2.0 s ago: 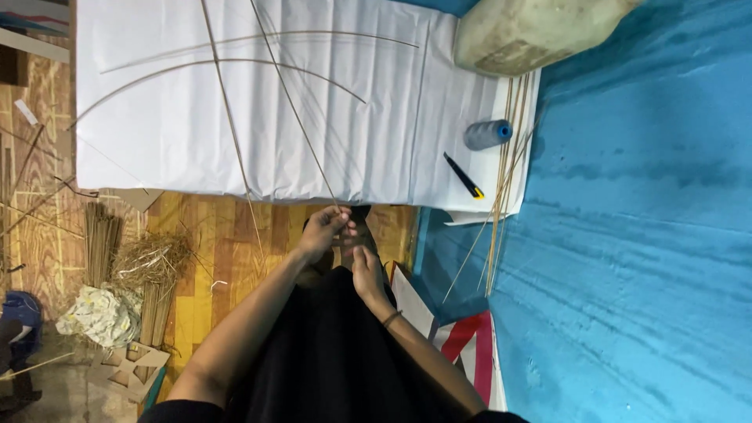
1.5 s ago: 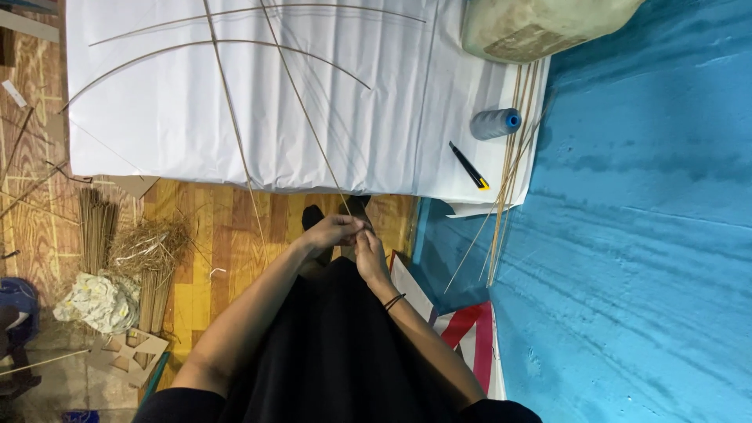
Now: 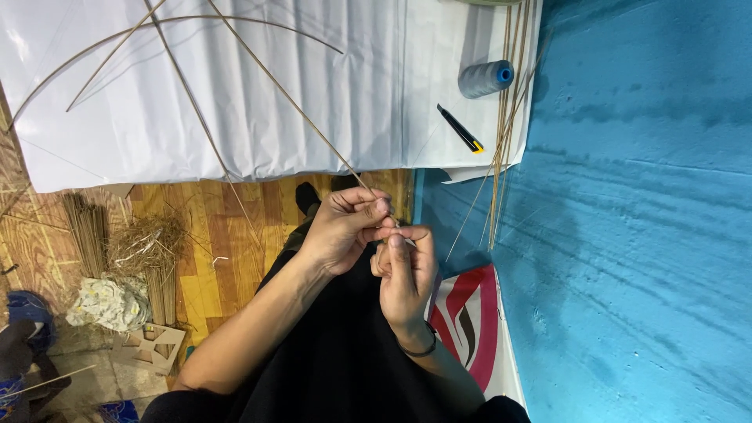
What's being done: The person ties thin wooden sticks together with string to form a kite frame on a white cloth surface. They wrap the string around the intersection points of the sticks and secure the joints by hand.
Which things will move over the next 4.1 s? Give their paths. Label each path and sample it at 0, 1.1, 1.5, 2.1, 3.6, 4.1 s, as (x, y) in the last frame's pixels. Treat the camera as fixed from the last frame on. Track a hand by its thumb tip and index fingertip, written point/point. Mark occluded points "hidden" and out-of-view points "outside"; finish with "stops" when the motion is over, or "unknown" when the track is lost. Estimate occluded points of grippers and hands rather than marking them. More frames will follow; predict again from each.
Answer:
bamboo kite frame with lightly curved crossbar: (264, 71) (227, 33) (237, 42) (244, 53) (175, 46) (126, 135)
left hand: (384, 202)/(390, 198) (387, 197)/(386, 194) (391, 212)/(384, 204) (376, 225)/(371, 215) (390, 221)/(338, 214) (446, 197)/(449, 174)
right hand: (398, 238)/(394, 234) (382, 225)/(379, 230) (381, 227)/(382, 233) (369, 235)/(374, 238) (396, 228)/(389, 229) (451, 192)/(446, 196)

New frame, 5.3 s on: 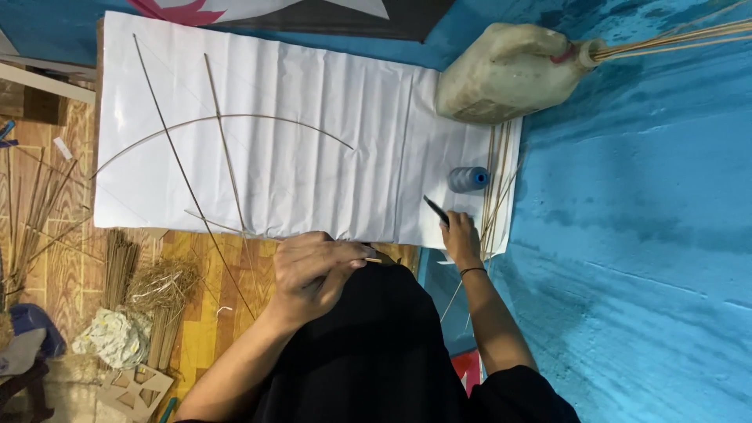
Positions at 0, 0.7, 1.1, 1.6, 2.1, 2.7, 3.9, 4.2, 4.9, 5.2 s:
bamboo kite frame with lightly curved crossbar: (217, 226) (192, 167) (221, 159) (205, 163) (200, 166) (157, 159) (143, 155) (119, 146) (127, 141) (149, 148)
black and yellow utility knife: (439, 211) (450, 199) (414, 224) (406, 226) (402, 228) (401, 227) (430, 218) (432, 218) (435, 215) (439, 210)
left hand: (362, 255)/(370, 255) (385, 169)/(391, 171) (372, 179)/(383, 183) (371, 181)/(382, 183) (370, 179)/(381, 185) (363, 182)/(372, 181) (368, 186)/(370, 188) (367, 188)/(364, 194) (371, 210)/(374, 196) (374, 209)/(368, 206)
right hand: (441, 225)/(448, 215) (461, 187)/(426, 164) (427, 199)/(389, 160) (417, 207)/(387, 163) (419, 205)/(389, 161) (414, 203)/(377, 170) (455, 191)/(454, 191) (432, 220)/(434, 218) (396, 200)/(382, 209) (408, 215)/(395, 216)

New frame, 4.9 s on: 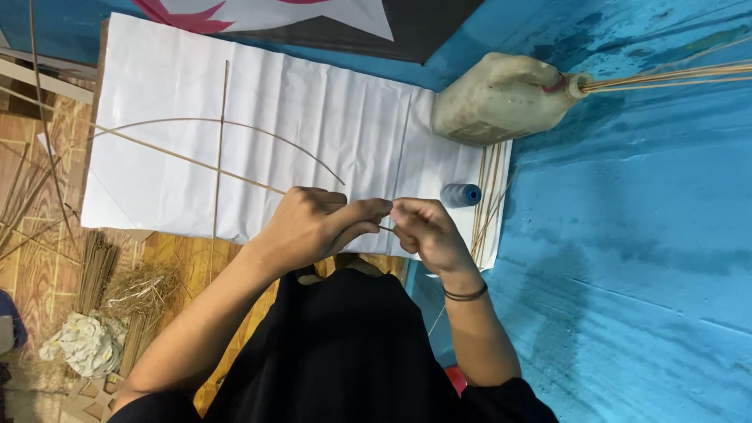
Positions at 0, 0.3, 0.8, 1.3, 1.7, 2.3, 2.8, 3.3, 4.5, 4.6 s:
bamboo kite frame with lightly curved crossbar: (147, 146) (164, 153) (182, 149) (179, 150) (174, 147) (191, 155) (188, 151) (189, 147) (283, 184) (287, 182)
left hand: (376, 223)/(379, 210) (379, 222)/(372, 219) (383, 218)/(377, 217) (385, 218)/(377, 218) (384, 227)/(372, 230) (387, 236)/(377, 238) (388, 233)/(374, 232) (384, 230)/(374, 231) (376, 314)/(374, 321) (361, 318)/(363, 321)
right hand: (395, 214)/(382, 223) (409, 230)/(395, 230) (409, 236)/(395, 236) (403, 240)/(389, 237) (406, 246)/(394, 243) (405, 256)/(398, 250) (404, 252)/(397, 245) (401, 248)/(396, 239) (377, 322)/(375, 317) (363, 325)/(362, 322)

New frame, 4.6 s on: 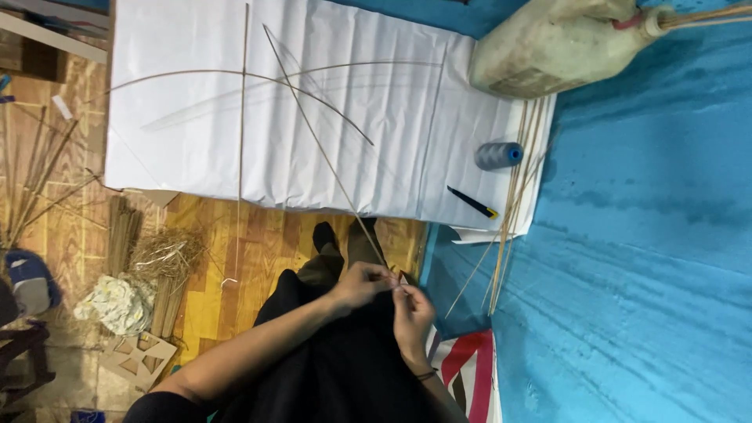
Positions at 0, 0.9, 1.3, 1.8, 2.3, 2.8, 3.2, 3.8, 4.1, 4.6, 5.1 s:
bamboo kite frame with lightly curved crossbar: (317, 141) (311, 128) (306, 111) (294, 124) (302, 127) (302, 116) (335, 114) (330, 86) (329, 82) (297, 88) (299, 77)
bamboo kite frame with arched crossbar: (243, 90) (243, 90) (243, 90) (243, 90) (243, 90) (243, 90) (243, 90) (243, 90) (243, 90) (213, 96) (159, 84)
left hand: (396, 282)/(398, 286) (316, 283)/(314, 289) (315, 273)/(318, 278) (309, 283)/(310, 285) (312, 294)/(309, 299) (318, 275)/(317, 283) (314, 273)/(307, 276) (269, 270)/(275, 275) (259, 252)/(263, 253) (255, 268)/(256, 266) (252, 250)/(252, 249)
right hand: (398, 289)/(396, 287) (330, 142)/(335, 142) (325, 131)/(329, 129) (330, 150)/(331, 147) (328, 163)/(327, 161) (333, 116)/(335, 111) (327, 147)/(315, 132) (311, 131)/(312, 137) (309, 117)/(309, 124) (277, 133)/(279, 140) (281, 116)/(282, 122)

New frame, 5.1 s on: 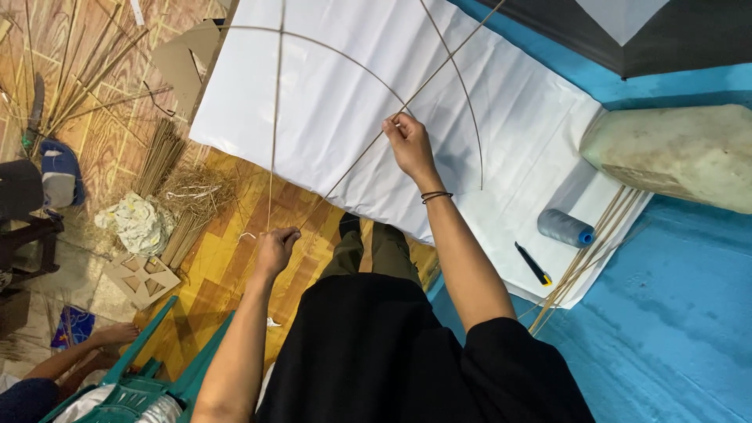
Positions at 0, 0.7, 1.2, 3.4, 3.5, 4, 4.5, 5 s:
bamboo kite frame with lightly curved crossbar: (419, 90) (401, 146) (375, 122) (381, 115) (386, 105) (386, 109) (377, 105) (379, 121)
length of thin string: hidden (365, 279) (379, 273) hidden hidden (364, 282) (368, 270) (367, 271)
left hand: (301, 234)/(302, 233) (336, 295)/(341, 295) (359, 290)/(360, 296) (349, 280)/(351, 281) (352, 282)/(351, 289) (353, 294)/(355, 297) (357, 283)/(359, 283) (345, 288)/(349, 289)
right hand: (385, 123)/(383, 128) (430, 174)/(436, 177) (430, 105)/(429, 110) outside (676, 313)/(713, 286) (369, 299)/(360, 256) (380, 269)/(386, 269) (401, 101)/(404, 100)

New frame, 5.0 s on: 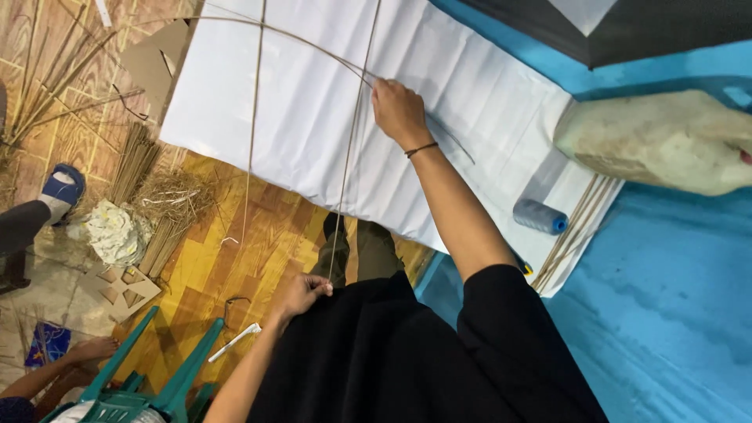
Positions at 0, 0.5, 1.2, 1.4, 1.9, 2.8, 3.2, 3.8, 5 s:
bamboo kite frame with lightly curved crossbar: (355, 118) (354, 119) (313, 106) (315, 104) (244, 91) (298, 89) (311, 87) (310, 85) (350, 114)
length of thin string: (349, 268) (347, 270) (346, 262) (350, 260) (351, 258) (489, 171) (496, 170) (498, 166) (348, 278)
left hand: (329, 287)/(333, 287) (333, 286)/(333, 295) (333, 279)/(335, 281) (333, 278)/(337, 278) (332, 272)/(335, 276) (338, 272)/(341, 273) (342, 272)/(345, 272) (342, 271)/(344, 276) (334, 291)/(338, 295)
right hand: (375, 97)/(378, 96) (365, 69)/(367, 73) (477, 119)/(477, 120) (479, 116)/(480, 119) (524, 137)/(524, 137) (454, 118)/(436, 122) (465, 116)/(450, 121) (474, 107)/(457, 114) (376, 148)/(381, 149)

